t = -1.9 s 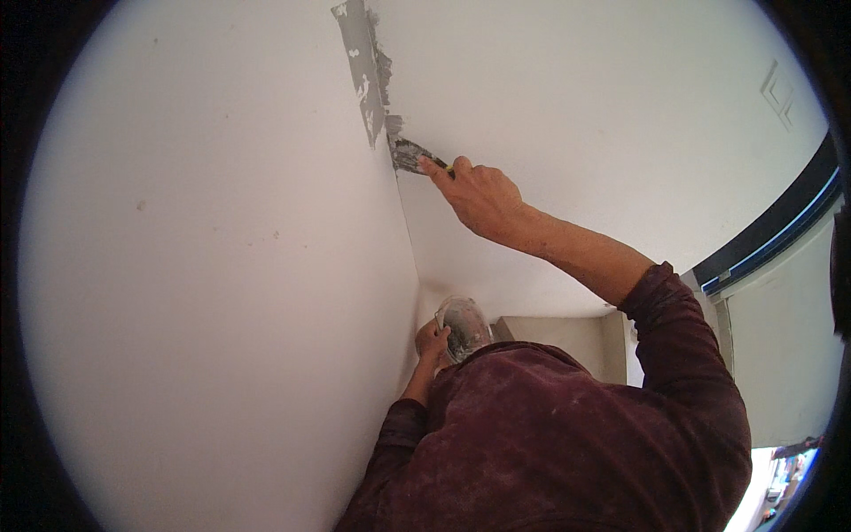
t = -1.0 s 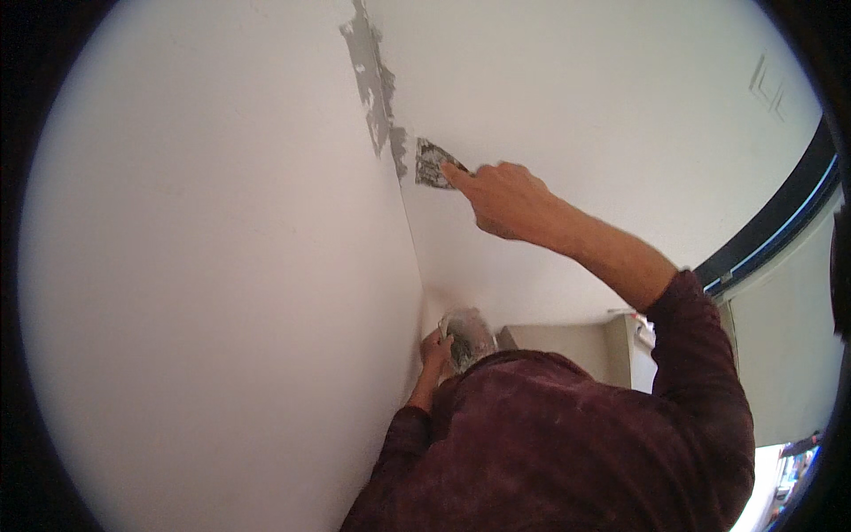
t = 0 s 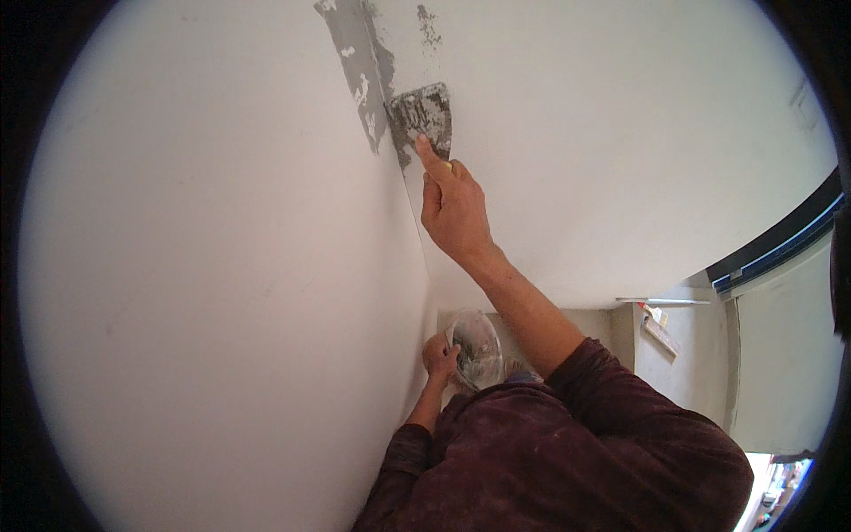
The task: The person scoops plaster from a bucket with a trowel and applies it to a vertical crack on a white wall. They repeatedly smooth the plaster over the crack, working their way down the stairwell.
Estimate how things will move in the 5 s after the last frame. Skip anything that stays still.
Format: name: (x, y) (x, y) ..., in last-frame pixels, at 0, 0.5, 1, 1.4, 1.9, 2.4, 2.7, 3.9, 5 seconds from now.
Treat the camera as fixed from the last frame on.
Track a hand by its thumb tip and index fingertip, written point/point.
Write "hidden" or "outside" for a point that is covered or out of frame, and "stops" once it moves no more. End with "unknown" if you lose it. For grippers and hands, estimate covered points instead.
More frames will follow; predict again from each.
metal putty knife with black and yellow handle: (428, 137) (425, 147) (393, 179) (427, 239) (410, 248) (326, 167) (370, 228) (362, 126) (501, 197)
translucent plastic bucket of plaster: (475, 351) (469, 348) (465, 356) (457, 376) (439, 379) (438, 376) (443, 379) (448, 358) (457, 349)
left hand: (459, 348)/(446, 348) (452, 349)/(446, 339) (449, 369)/(438, 364) (439, 388)/(439, 394) (422, 397)/(424, 401) (418, 392)/(420, 401) (422, 391)/(424, 398) (432, 368)/(429, 360) (428, 336)/(422, 344)
right hand: (430, 182)/(422, 141) (440, 183)/(433, 116) (419, 206)/(396, 174) (440, 253)/(419, 230) (416, 256)/(400, 233) (351, 195)/(333, 159) (393, 250)/(379, 223) (387, 132)/(367, 98) (521, 207)/(485, 211)

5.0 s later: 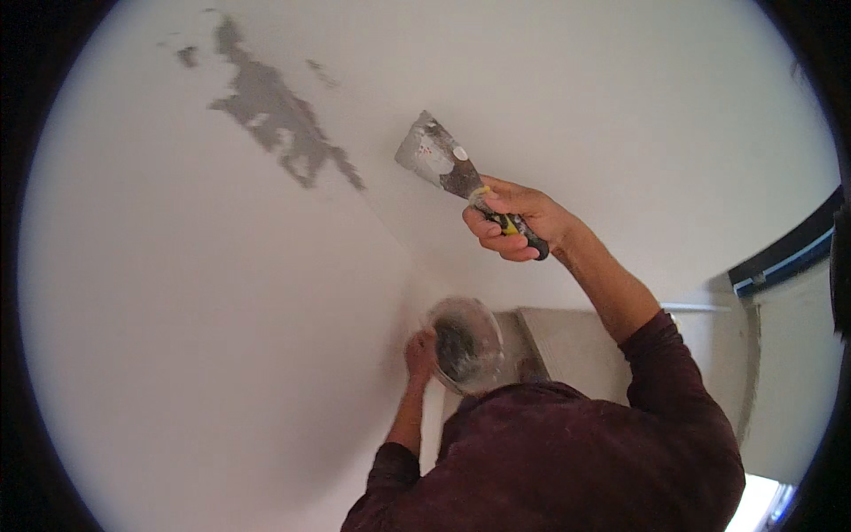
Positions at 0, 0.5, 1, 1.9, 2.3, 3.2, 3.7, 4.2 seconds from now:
metal putty knife with black and yellow handle: (463, 180) (557, 252) (557, 308) (534, 285) (514, 297) (491, 216) (278, 4) (287, 39)
translucent plastic bucket of plaster: (463, 344) (460, 288) (470, 290) (472, 281) (480, 281) (475, 300) (468, 320) (469, 325)
left hand: (433, 331)/(429, 339) (397, 280)/(409, 294) (395, 285)/(409, 285) (424, 271)/(428, 289) (433, 262)/(434, 280) (439, 289)/(438, 296) (451, 306)/(446, 304) (451, 315)/(447, 315)
right hand: (482, 187)/(449, 196) (576, 274)/(559, 261) (583, 320)/(563, 301) (556, 292)/(562, 298) (536, 305)/(536, 303) (506, 226)/(494, 242) (295, 34)/outside (314, 63)/(301, 33)

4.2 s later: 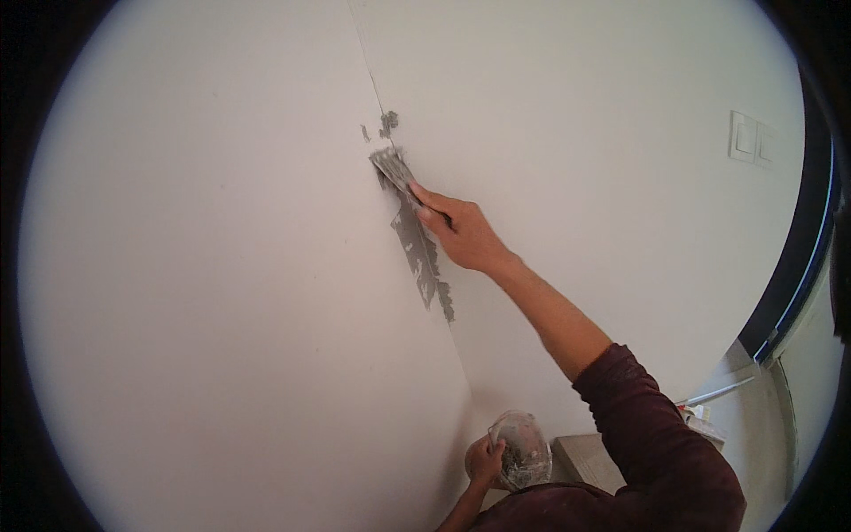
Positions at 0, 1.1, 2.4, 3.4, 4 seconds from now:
metal putty knife with black and yellow handle: (404, 182) (415, 211) (409, 211) (406, 208) (383, 134)
left hand: (502, 442)/(496, 444) (498, 449)/(492, 446) (506, 454)/(500, 451) (502, 468)/(496, 469) (498, 468)/(494, 472)
right hand: (426, 208)/(414, 180) (441, 234)/(427, 209) (430, 242)/(418, 214) (435, 251)/(420, 225) (408, 173)/(394, 151)

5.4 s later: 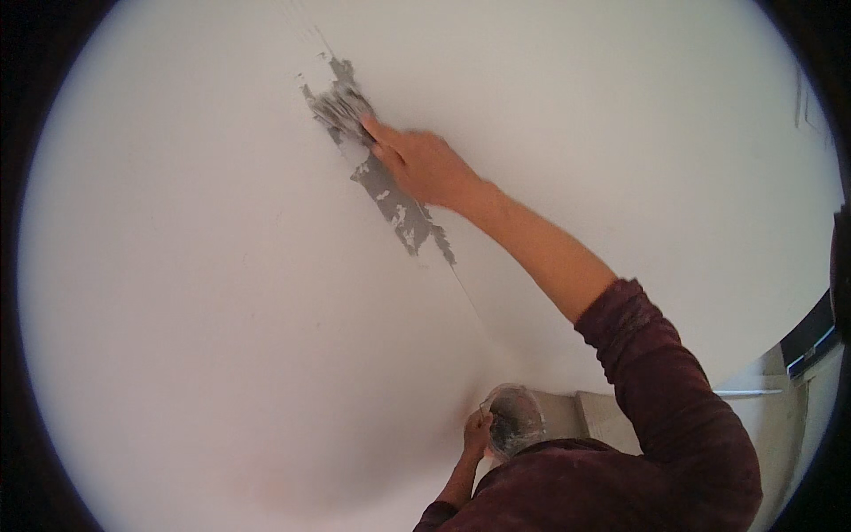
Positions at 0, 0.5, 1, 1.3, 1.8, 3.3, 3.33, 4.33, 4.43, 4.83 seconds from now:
metal putty knife with black and yellow handle: (354, 120) (384, 161) (594, 364) (597, 383) (557, 390) (536, 402) (534, 400) (560, 332) (514, 231) (407, 79)
translucent plastic bucket of plaster: (513, 420) (514, 416) (522, 407) (512, 388) (510, 385) (510, 388) (509, 388) (536, 406) (536, 410) (531, 424)
left hand: (490, 414)/(491, 420) (490, 402)/(487, 413) (483, 381)/(476, 399) (467, 359)/(460, 383) (469, 351)/(459, 376) (461, 358)/(466, 371) (461, 358)/(467, 370) (503, 391)/(503, 405) (507, 397)/(507, 408) (514, 411)/(511, 415)
right hand: (389, 160)/(377, 130) (422, 204)/(410, 173) (611, 361)/(602, 384) (614, 387)/(595, 387) (595, 393)/(579, 377) (573, 411)/(552, 393) (573, 408)/(552, 391) (587, 374)/(578, 329) (554, 302)/(558, 220) (428, 146)/(417, 96)

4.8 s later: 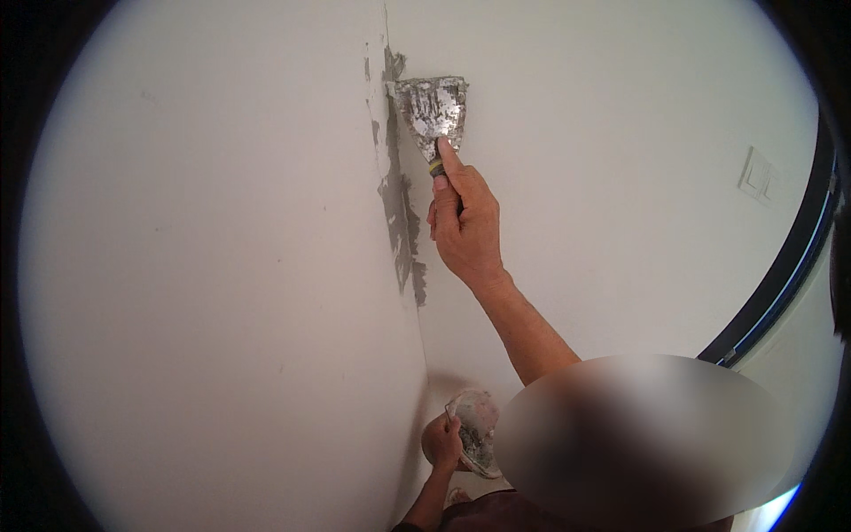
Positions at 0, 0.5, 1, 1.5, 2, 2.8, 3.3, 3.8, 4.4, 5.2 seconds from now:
metal putty knife with black and yellow handle: (436, 130) (435, 183) (433, 166) (430, 119) (453, 195) (441, 209) (433, 111) (449, 256) (441, 205) (443, 210)
right hand: (439, 185)/(441, 146) (447, 227)/(438, 197) (433, 208)/(428, 181) (427, 169)/(423, 135) (456, 234)/(444, 207) (440, 254)/(433, 218) (431, 149)/(428, 112) (452, 281)/(442, 256) (431, 251)/(431, 214) (440, 247)/(431, 221)

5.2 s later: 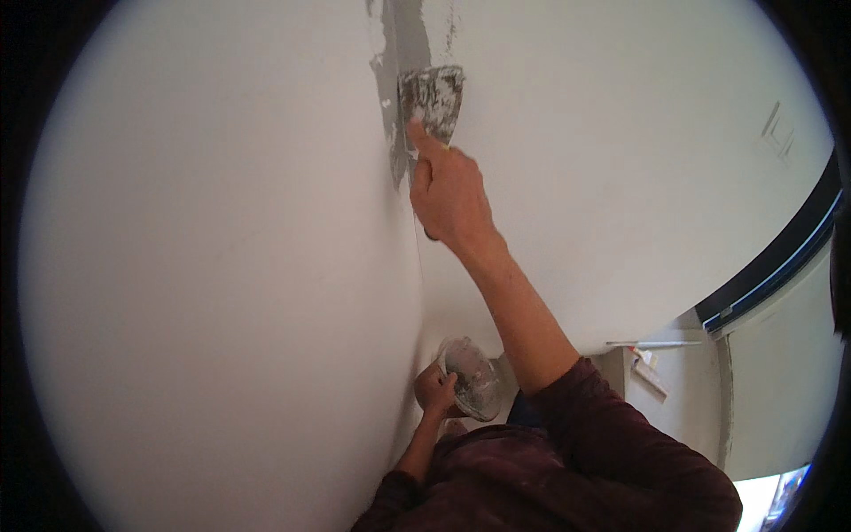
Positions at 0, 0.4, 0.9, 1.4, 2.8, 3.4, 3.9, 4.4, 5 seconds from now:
metal putty knife with black and yellow handle: (432, 117) (436, 213) (416, 107) (428, 175) (426, 135) (464, 259) (357, 42) (375, 213) (411, 322)
translucent plastic bucket of plaster: (469, 379) (466, 386) (467, 378) (461, 385) (462, 391) (460, 403) (458, 390) (455, 412) (450, 433)
left hand: (452, 375)/(444, 377) (451, 382)/(444, 378) (452, 376)/(441, 379) (445, 383)/(437, 382) (448, 399)/(441, 399) (443, 411)/(435, 394) (441, 400)/(434, 383) (436, 419)/(428, 401) (432, 439)/(420, 425)
right hand: (428, 161)/(417, 131) (430, 256)/(424, 221) (415, 31)/(418, 6) (416, 225)/(413, 180) (419, 185)/(414, 140) (466, 291)/(472, 253) (384, 93)/(374, 46) (403, 243)/(383, 209) (430, 343)/(420, 311)

